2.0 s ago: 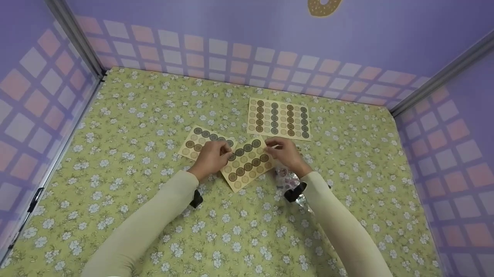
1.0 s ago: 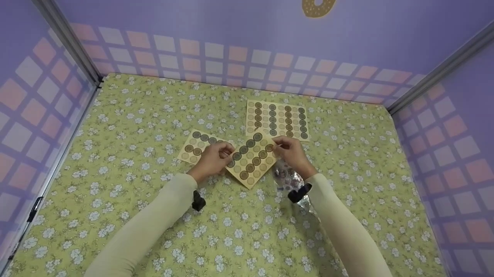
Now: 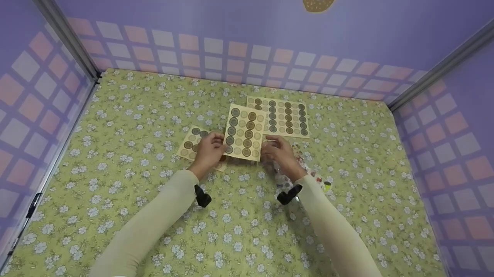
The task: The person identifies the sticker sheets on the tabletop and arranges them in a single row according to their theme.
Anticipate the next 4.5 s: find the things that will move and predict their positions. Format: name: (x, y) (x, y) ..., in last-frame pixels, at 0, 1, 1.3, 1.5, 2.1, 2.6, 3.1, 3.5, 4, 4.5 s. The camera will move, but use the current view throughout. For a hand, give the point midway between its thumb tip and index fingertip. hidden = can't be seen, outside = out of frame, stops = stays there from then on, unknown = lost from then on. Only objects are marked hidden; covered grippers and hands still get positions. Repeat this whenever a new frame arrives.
beige sheet of round stickers: (245, 133) (247, 126) (242, 123) (237, 119) (232, 113) stops
left hand: (225, 139) (230, 136) (227, 132) (222, 128) (215, 118) (215, 113) (215, 111) (217, 111) (213, 112) (217, 117)
right hand: (262, 137) (261, 138) (263, 138) (266, 139) (266, 141) (252, 149) (248, 152) (247, 156) (247, 164) (248, 164)

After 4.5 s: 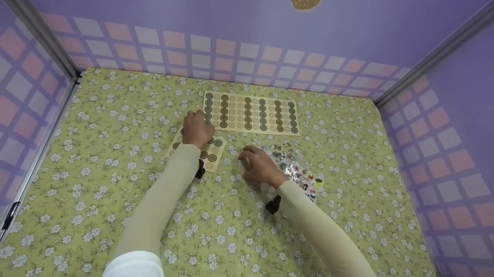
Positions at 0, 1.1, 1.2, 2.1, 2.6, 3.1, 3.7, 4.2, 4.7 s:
beige sheet of round stickers: (197, 150) (198, 151) (199, 152) (212, 150) (229, 150) (242, 154) (244, 161) (247, 176) (240, 162)
left hand: (206, 116) (203, 145) (203, 144) (210, 143) (224, 142) (239, 145) (234, 139) (240, 157) (226, 151)
right hand: (239, 164) (239, 165) (239, 165) (234, 161) (228, 145) (231, 139) (234, 143) (233, 153) (241, 139)

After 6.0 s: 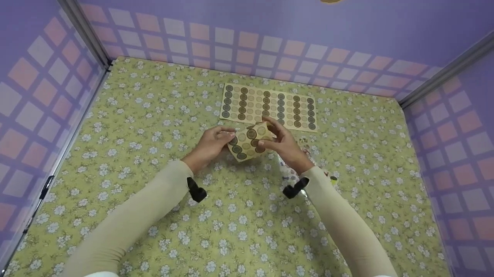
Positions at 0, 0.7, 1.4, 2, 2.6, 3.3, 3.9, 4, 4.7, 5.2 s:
beige sheet of round stickers: (250, 142) (246, 146) (237, 127) (209, 108) (202, 106) (206, 94) (208, 94) (208, 94) (208, 96) (207, 99)
left hand: (233, 130) (226, 121) (218, 125) (191, 103) (189, 102) (194, 93) (195, 93) (194, 93) (194, 95) (192, 97)
right hand: (258, 126) (256, 133) (264, 128) (269, 149) stops

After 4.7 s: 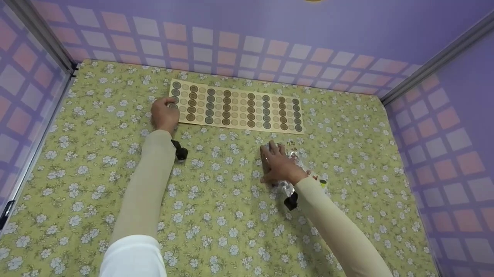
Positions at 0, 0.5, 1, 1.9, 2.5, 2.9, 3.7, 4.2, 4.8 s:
clear sticker sheet with a yellow label: (303, 175) (303, 175) (303, 175) (303, 175) (303, 175) (303, 175) (297, 180) (296, 180) (290, 177)
left hand: (173, 100) (171, 103) (173, 97) (192, 145) (194, 152) (195, 152) (199, 151) (233, 153) (252, 155)

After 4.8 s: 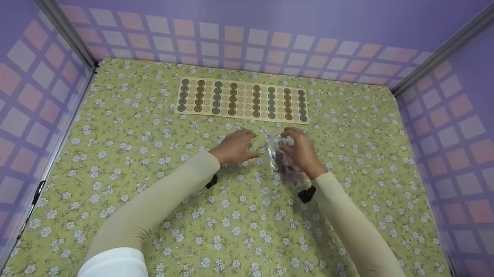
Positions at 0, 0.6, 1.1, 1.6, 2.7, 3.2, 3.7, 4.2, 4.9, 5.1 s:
clear sticker sheet with a yellow label: (292, 163) (284, 156) (270, 151) (259, 146) (259, 141) (256, 130) (265, 136) (264, 137) (258, 139) (259, 139)
left hand: (255, 142) (264, 140) (254, 137) (247, 129) (245, 129) (245, 121) (267, 127) (248, 123) (241, 126) (242, 128)
right hand: (277, 139) (262, 137) (264, 136) (269, 139) (273, 127) (268, 122) (272, 118) (274, 120) (271, 125) (272, 125)

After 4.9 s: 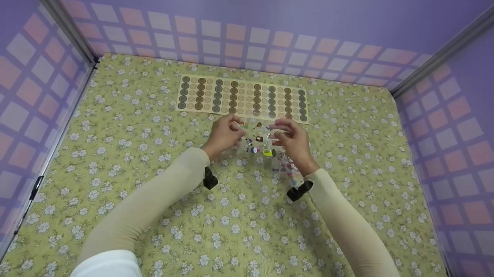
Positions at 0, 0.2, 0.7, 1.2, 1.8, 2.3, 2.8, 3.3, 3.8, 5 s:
clear sticker sheet with a yellow label: (259, 138) (259, 138) (253, 137) (228, 135) (199, 137) (177, 136) (170, 134) stops
clear sheet of small picture stickers: (284, 154) (284, 154) (284, 154) (284, 154) (284, 154) (284, 154) (286, 151) (285, 152) (285, 150) (272, 140)
left hand: (242, 125) (242, 126) (236, 127) (211, 124) (182, 128) (159, 127) (153, 126) (156, 122) (172, 131) (244, 130)
right hand: (272, 124) (273, 124) (275, 124) (277, 128) (284, 137) (287, 149) (287, 152) (288, 152) (288, 148) (273, 140)

